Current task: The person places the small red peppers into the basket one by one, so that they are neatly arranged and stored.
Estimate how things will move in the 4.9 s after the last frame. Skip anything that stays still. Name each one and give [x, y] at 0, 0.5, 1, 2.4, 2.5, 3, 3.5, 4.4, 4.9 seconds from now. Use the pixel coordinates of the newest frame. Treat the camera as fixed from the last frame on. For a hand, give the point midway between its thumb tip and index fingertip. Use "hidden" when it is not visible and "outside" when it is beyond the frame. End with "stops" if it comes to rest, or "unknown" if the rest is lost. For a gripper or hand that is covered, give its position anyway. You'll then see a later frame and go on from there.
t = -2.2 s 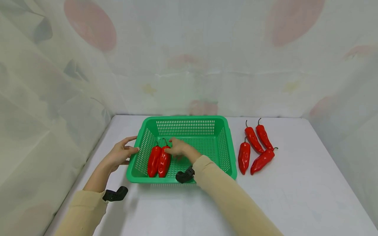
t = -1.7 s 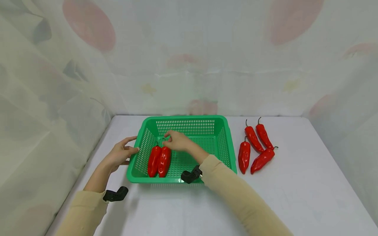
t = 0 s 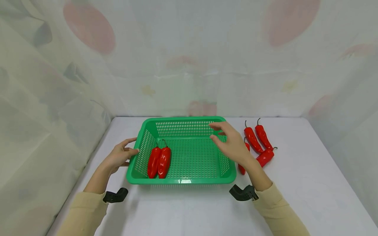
red pepper: [265, 158] [265, 158] [265, 158] [262, 161] [262, 161] [262, 161] [266, 164] [269, 165] [269, 165]
right hand: [206, 132] [236, 131] [261, 138] [268, 154] [268, 154] [266, 156] [270, 157] stops

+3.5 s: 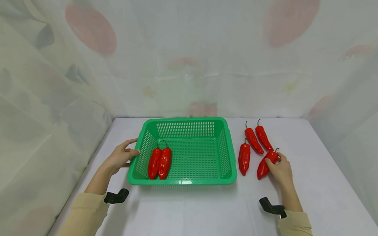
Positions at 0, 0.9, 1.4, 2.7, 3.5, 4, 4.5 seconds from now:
red pepper: [266, 165] [269, 166] [269, 166] [271, 162] [259, 148] [249, 136] [236, 131]
right hand: [271, 158] [273, 157] [272, 159] [272, 150] [260, 137] [250, 125] [235, 120]

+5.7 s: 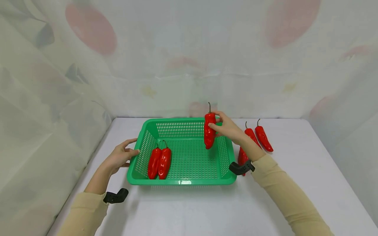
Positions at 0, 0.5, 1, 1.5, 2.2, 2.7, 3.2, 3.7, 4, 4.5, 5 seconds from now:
red pepper: [210, 130] [199, 136] [189, 143] [188, 148] [181, 156] [178, 161] [176, 162] stops
right hand: [206, 119] [194, 125] [185, 133] [184, 137] [177, 145] [173, 149] [173, 151] stops

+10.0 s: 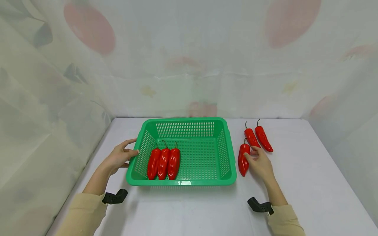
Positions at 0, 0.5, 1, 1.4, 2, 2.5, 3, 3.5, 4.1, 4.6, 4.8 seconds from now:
red pepper: [243, 159] [244, 159] [244, 160] [244, 160] [244, 153] [246, 145] [247, 135] [245, 128] [234, 124] [221, 124] [217, 126]
right hand: [245, 151] [243, 151] [242, 151] [242, 150] [243, 143] [247, 135] [246, 125] [245, 117] [233, 114] [220, 114] [215, 116]

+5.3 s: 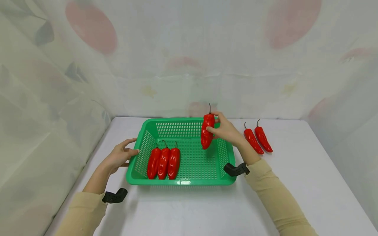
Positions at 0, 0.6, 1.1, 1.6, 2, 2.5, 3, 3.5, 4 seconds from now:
red pepper: [207, 131] [197, 138] [191, 143] [188, 147] [187, 151] [185, 154] [184, 157] [184, 161] [183, 163]
right hand: [204, 121] [193, 128] [186, 133] [183, 137] [182, 142] [181, 144] [180, 147] [180, 150] [180, 153]

